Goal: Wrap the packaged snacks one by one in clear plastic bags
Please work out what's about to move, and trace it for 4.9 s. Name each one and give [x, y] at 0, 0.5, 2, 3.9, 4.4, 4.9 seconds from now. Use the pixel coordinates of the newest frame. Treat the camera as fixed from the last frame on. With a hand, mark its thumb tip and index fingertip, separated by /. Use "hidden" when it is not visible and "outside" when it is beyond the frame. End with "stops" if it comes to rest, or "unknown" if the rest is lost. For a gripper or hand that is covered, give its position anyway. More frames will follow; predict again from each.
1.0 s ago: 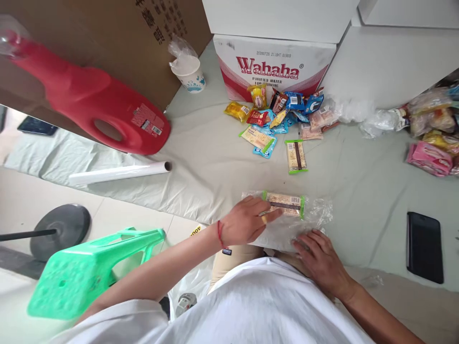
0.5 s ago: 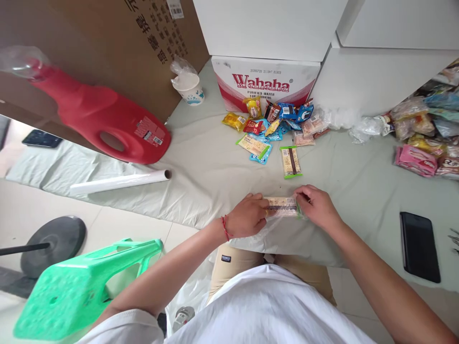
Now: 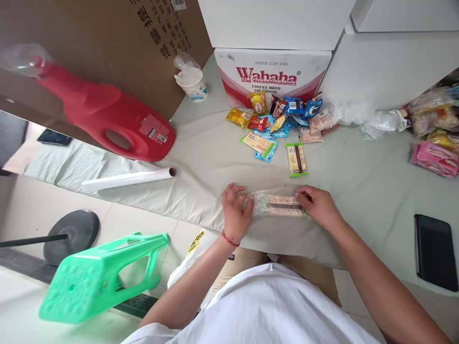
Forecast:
green-edged snack packet: [283, 206] [284, 206] [280, 202] hidden [456, 144] [456, 144]
clear plastic wrap: [276, 205] [287, 208] [281, 202] hidden [456, 144] [456, 144]
bunch of crumpled clear plastic: [369, 118] [369, 118] [369, 118] [369, 118] [357, 113] [363, 116]
left hand: [251, 201]/[251, 205] [260, 200]/[256, 197] [288, 227]/[291, 202] [264, 152]/[265, 154] [265, 162]/[268, 156] [272, 160]/[271, 158]
right hand: [298, 194]/[295, 197] [315, 205]/[319, 204] [305, 213]/[297, 197] unknown

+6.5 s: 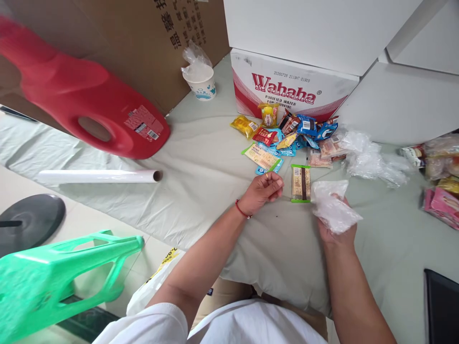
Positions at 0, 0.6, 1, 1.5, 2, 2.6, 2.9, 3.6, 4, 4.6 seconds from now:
clear plastic wrap: [333, 205] [334, 190] [309, 193] [293, 192] [297, 198] [310, 199] [306, 205] [308, 192] [325, 226] [317, 223]
small crumpled plastic piece: hidden [268, 184] [273, 219] [273, 213] [276, 215] [263, 200] [270, 214] [271, 203] [315, 178] [345, 182]
left hand: [288, 185]/[285, 186] [275, 171]/[272, 183] [300, 208]/[296, 198] [300, 201]/[290, 198] [300, 200]/[291, 200] [276, 176]/[272, 180] [296, 196]/[288, 196] [281, 176]/[274, 185] [320, 181]/[312, 161] [327, 260]/[313, 249]
right hand: [333, 196]/[330, 197] [335, 195]/[334, 203] [307, 200]/[310, 199] [296, 209]/[293, 203] [298, 205]/[298, 204] [335, 198]/[335, 202] [332, 197]/[332, 198] [330, 199]/[332, 206] [349, 230]/[350, 236] [316, 238]/[315, 238]

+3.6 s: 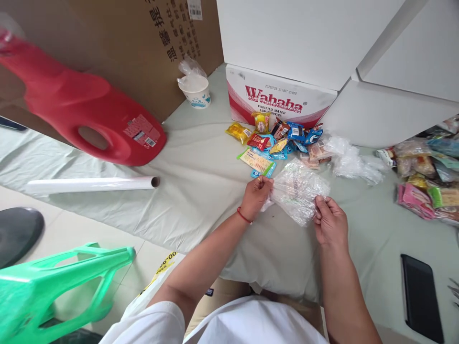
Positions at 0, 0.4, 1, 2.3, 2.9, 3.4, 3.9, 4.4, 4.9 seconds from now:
clear plastic wrap: [299, 191] [315, 221] [308, 218] [289, 224] [291, 229] [294, 241] [294, 234] [293, 229] [289, 232]
small crumpled plastic piece: [266, 204] [305, 178] [330, 181] stops
left hand: [274, 178]/[268, 186] [308, 180]/[301, 163] [317, 248]/[305, 240] [287, 219]/[280, 228] [288, 227]/[286, 243] [252, 209]/[245, 215] [260, 208]/[250, 216] [258, 202]/[248, 214] [238, 218]/[242, 223]
right hand: [317, 196]/[320, 202] [335, 223]/[337, 229] [308, 231]/[307, 231] [297, 244]/[292, 242] [297, 244]/[294, 239] [335, 229]/[335, 230] [325, 249]/[326, 240] [270, 252]/[263, 241] [273, 249]/[268, 248]

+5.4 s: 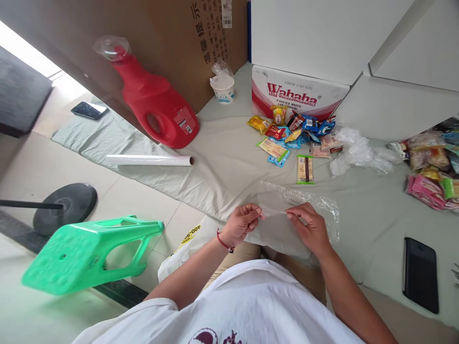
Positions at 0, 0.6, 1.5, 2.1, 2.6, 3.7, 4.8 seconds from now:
clear plastic wrap: [298, 212] [302, 216] [283, 197] [275, 197] [270, 193] [292, 216] [282, 220]
green-edged snack packet with brown stripe: [306, 169] [306, 169] [306, 169] [306, 169] [306, 169] [306, 169] [296, 190]
left hand: [264, 210]/[259, 215] [272, 214]/[265, 219] [230, 203]/[229, 191] [260, 236]/[265, 240] [273, 230]/[276, 218] [279, 207]/[282, 192] [268, 194]/[270, 181]
right hand: [289, 214]/[285, 213] [279, 216]/[277, 216] [287, 168]/[292, 172] [296, 156]/[296, 159] [291, 175]/[299, 197] [311, 194]/[310, 194] [300, 202]/[298, 184]

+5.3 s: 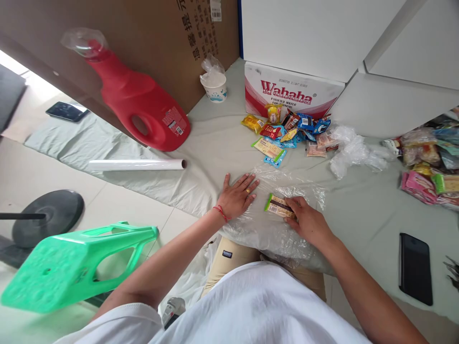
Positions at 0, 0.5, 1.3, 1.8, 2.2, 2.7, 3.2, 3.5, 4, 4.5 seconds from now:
green-edged snack packet: [269, 149] [264, 148] [285, 205] [282, 203] [282, 203] [278, 204] [280, 208] stops
left hand: [255, 194]/[261, 181] [255, 195]/[257, 181] [254, 195]/[257, 180] [255, 195]/[257, 180] [254, 195]/[256, 181] [253, 196]/[255, 181] [247, 172]/[244, 158] [272, 157]/[262, 144] [246, 191]/[252, 166] [253, 226]/[264, 224]
right hand: [289, 216]/[285, 200] [273, 163]/[273, 148] [296, 209]/[296, 197] [285, 211]/[282, 195] [284, 210]/[282, 195] [282, 214]/[279, 196] [302, 177]/[305, 164] [295, 170]/[300, 158] [300, 198]/[293, 187] [284, 190]/[282, 192]

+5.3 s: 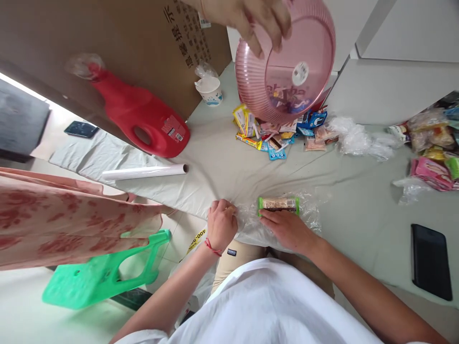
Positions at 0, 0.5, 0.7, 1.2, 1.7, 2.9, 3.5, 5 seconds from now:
clear plastic wrap: [283, 212] [286, 212] [287, 215] [282, 207] [275, 198] [285, 195] [288, 194] [277, 197]
green-edged snack packet with brown stripe: [278, 206] [276, 205] [276, 205] [278, 202] [275, 200] [285, 197] [282, 197] [278, 198]
green-edged snack packet: [278, 204] [276, 203] [276, 204] [278, 200] [275, 198] [285, 195] [282, 195] [278, 196]
left hand: [230, 216]/[238, 212] [257, 222]/[270, 220] [259, 222]/[267, 221] [258, 230]/[269, 217] [251, 199]/[248, 201] [270, 199]/[275, 197] [271, 197]/[264, 187] [270, 202]/[264, 200]
right hand: [273, 226]/[258, 221] [279, 250]/[274, 233] [286, 244]/[281, 238] [293, 207]/[288, 209] [289, 188]/[287, 190] [295, 189]/[299, 173] [307, 199]/[309, 200] [273, 205]/[266, 203]

